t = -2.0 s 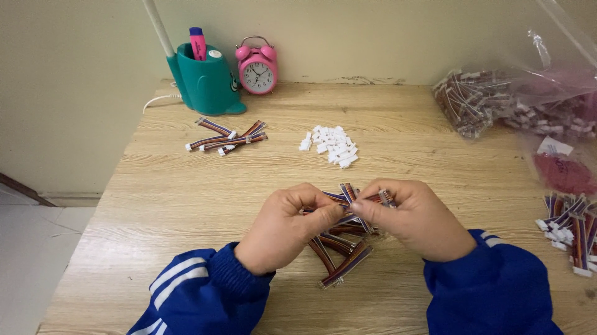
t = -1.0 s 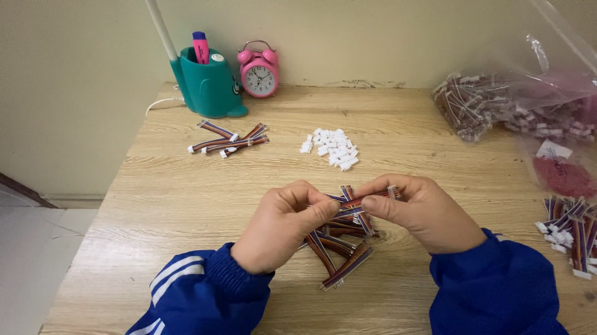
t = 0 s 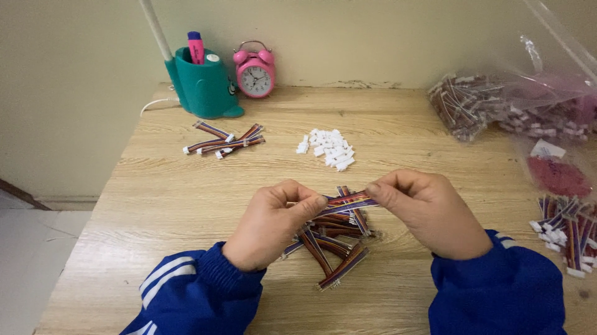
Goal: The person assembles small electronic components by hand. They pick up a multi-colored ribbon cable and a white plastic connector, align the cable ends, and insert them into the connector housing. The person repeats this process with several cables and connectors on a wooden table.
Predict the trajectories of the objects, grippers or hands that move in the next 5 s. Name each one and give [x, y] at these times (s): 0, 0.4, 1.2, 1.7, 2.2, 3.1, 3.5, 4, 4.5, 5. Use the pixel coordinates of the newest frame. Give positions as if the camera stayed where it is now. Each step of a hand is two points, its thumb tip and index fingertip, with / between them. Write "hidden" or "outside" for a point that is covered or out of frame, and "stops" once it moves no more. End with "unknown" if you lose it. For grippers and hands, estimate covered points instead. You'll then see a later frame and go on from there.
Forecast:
multi-colored ribbon cable: [350, 202] [354, 197] [356, 213] [355, 215] [350, 214] [354, 215] [353, 215] [355, 217] [355, 218] [350, 222]
left hand: [323, 201]/[319, 209] [326, 200]/[321, 209] [324, 193]/[344, 209] [334, 206]/[334, 213] [339, 208]/[335, 214] [309, 181]/[328, 196] [330, 201]/[329, 211] [330, 201]/[334, 194] [333, 206]/[331, 203] [333, 208]/[333, 212]
right hand: [371, 189]/[365, 195] [376, 179]/[372, 188] [351, 212]/[356, 217] [353, 212]/[358, 217] [349, 214]/[345, 211] [343, 205]/[347, 211] [347, 208]/[347, 212] [349, 208]/[349, 214] [349, 207]/[351, 213] [347, 200]/[351, 213]

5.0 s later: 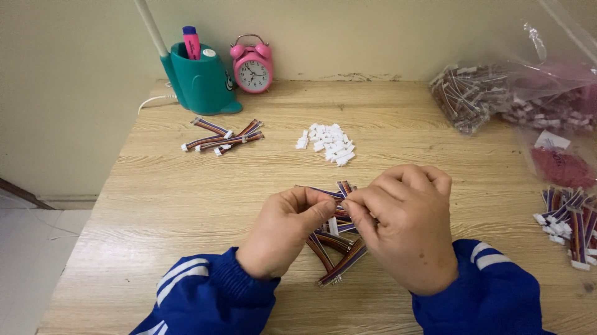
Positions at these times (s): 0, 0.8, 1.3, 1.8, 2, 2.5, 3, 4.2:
multi-colored ribbon cable: [351, 218] [351, 216] [355, 210] [356, 210] [357, 208] [357, 208] [358, 211] [362, 213]
white plastic connector: [333, 225] [335, 222] [329, 215] [331, 214] [330, 206] [333, 200] [334, 201] [333, 208]
right hand: [347, 196]/[352, 210] [350, 199]/[356, 210] [345, 204]/[349, 211] [342, 206]/[345, 209] [346, 200]/[350, 210] [351, 198]/[350, 204] [353, 202]/[355, 211] [356, 214]/[368, 226]

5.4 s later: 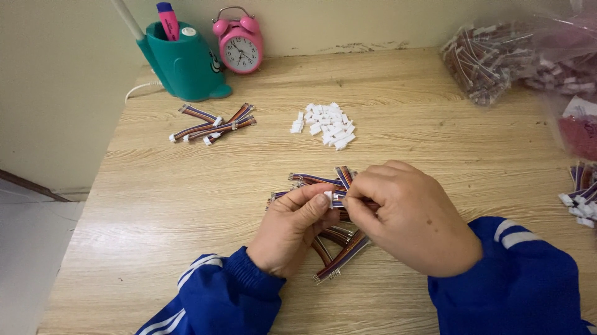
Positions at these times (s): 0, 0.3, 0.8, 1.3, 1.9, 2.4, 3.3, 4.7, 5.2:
multi-colored ribbon cable: [350, 200] [349, 201] [347, 201] [346, 201] [339, 201] [283, 168] [265, 163] [267, 166] [266, 168]
white plastic connector: [328, 198] [329, 199] [327, 198] [327, 199] [322, 198] [271, 167] [254, 164] stops
left hand: [326, 200]/[332, 189] [327, 201]/[332, 192] [325, 199]/[330, 191] [324, 201]/[329, 193] [321, 199]/[327, 194] [268, 168]/[270, 164] [252, 164]/[256, 159] [256, 167]/[263, 158] [255, 164]/[261, 161]
right hand: [353, 199]/[366, 213] [353, 200]/[367, 212] [351, 199]/[363, 212] [350, 203]/[362, 212] [342, 198]/[353, 211] [279, 167]/[285, 174] [259, 159]/[267, 167] [263, 160]/[274, 168] [264, 163]/[273, 170]

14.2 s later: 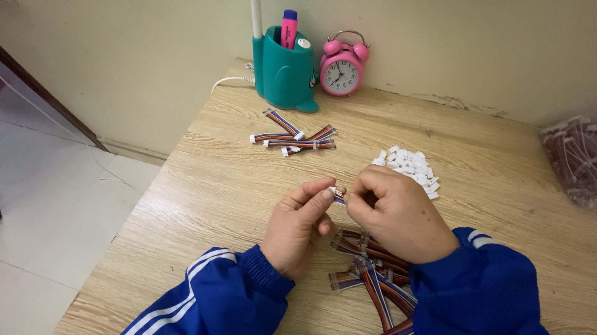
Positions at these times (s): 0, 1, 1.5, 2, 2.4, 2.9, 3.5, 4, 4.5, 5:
multi-colored ribbon cable: [343, 198] [416, 223] [394, 245] [392, 266] [393, 260] [386, 264] [383, 238] [385, 235] [384, 235] [377, 231]
white plastic connector: [333, 191] [373, 228] [350, 233] [366, 254] [372, 243] [363, 241] [344, 216] [342, 221] [339, 219] [337, 215]
left hand: [332, 195]/[332, 183] [374, 228]/[376, 220] [361, 244]/[365, 219] [367, 265]/[388, 237] [367, 251]/[374, 242] [359, 238]/[356, 250] [338, 213]/[345, 223] [355, 229]/[356, 233] [352, 224]/[356, 230] [349, 216]/[351, 228]
right hand: [350, 197]/[361, 209] [413, 241]/[398, 244] [403, 238]/[414, 208] [377, 265]/[382, 273] [376, 254]/[378, 261] [374, 260]/[373, 266] [401, 251]/[390, 252] [404, 247]/[401, 246] [409, 241]/[401, 245] [382, 250]/[382, 238]

